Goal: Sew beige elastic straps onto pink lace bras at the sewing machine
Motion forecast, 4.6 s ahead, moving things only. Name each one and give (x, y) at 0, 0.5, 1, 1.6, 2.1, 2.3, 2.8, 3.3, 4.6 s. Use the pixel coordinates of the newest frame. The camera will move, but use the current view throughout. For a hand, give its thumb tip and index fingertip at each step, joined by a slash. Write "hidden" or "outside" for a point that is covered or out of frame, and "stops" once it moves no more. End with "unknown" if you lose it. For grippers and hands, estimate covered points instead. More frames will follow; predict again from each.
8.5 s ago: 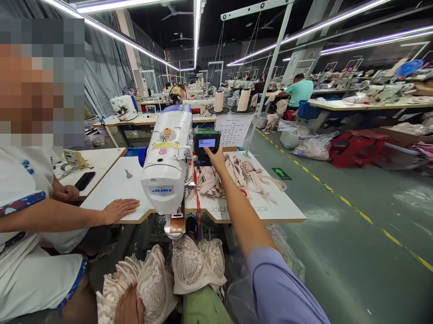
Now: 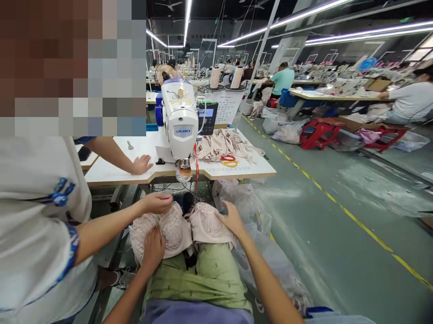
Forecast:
large stack of pink lace bras: (161, 234) (171, 237) (180, 240) hidden hidden hidden (162, 210) (167, 227) (158, 230)
small stack of pink lace bras: (212, 225) (227, 224) (230, 228) (230, 228) stops
right hand: (218, 212)/(221, 202) (216, 211)/(222, 208) (225, 216)/(231, 213) stops

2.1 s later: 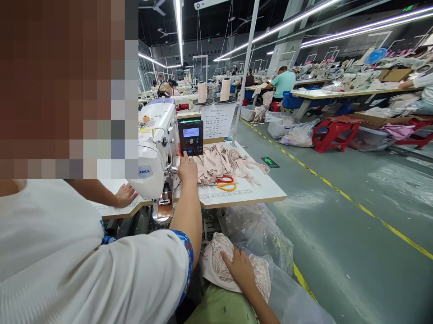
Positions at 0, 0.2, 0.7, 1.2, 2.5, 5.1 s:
large stack of pink lace bras: hidden hidden (136, 263) (145, 284) (142, 280) hidden
small stack of pink lace bras: (234, 267) (234, 267) (234, 266) (234, 267) (232, 265) (247, 285)
left hand: (194, 162)/(193, 159) (193, 163)/(191, 161) (218, 196)/(214, 187) (142, 258)/(150, 254) (147, 288)/(143, 272) unknown
right hand: (224, 253)/(234, 248) (224, 253)/(234, 248) (224, 253)/(234, 248) (224, 253)/(233, 250) (222, 255)/(232, 251) (235, 268)/(243, 263)

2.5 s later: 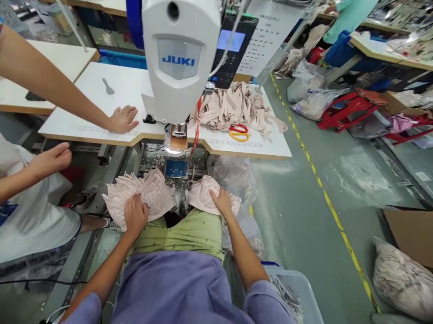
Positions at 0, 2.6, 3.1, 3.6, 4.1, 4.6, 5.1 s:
large stack of pink lace bras: (140, 198) hidden hidden (159, 201) (143, 198) stops
small stack of pink lace bras: (212, 197) (220, 209) (220, 208) (219, 208) (203, 197) stops
right hand: (211, 190)/(219, 188) (219, 199)/(225, 197) (217, 197)/(224, 196) (217, 197)/(222, 194) (243, 90)/(245, 88) (222, 57)/(231, 54) (223, 61)/(236, 54)

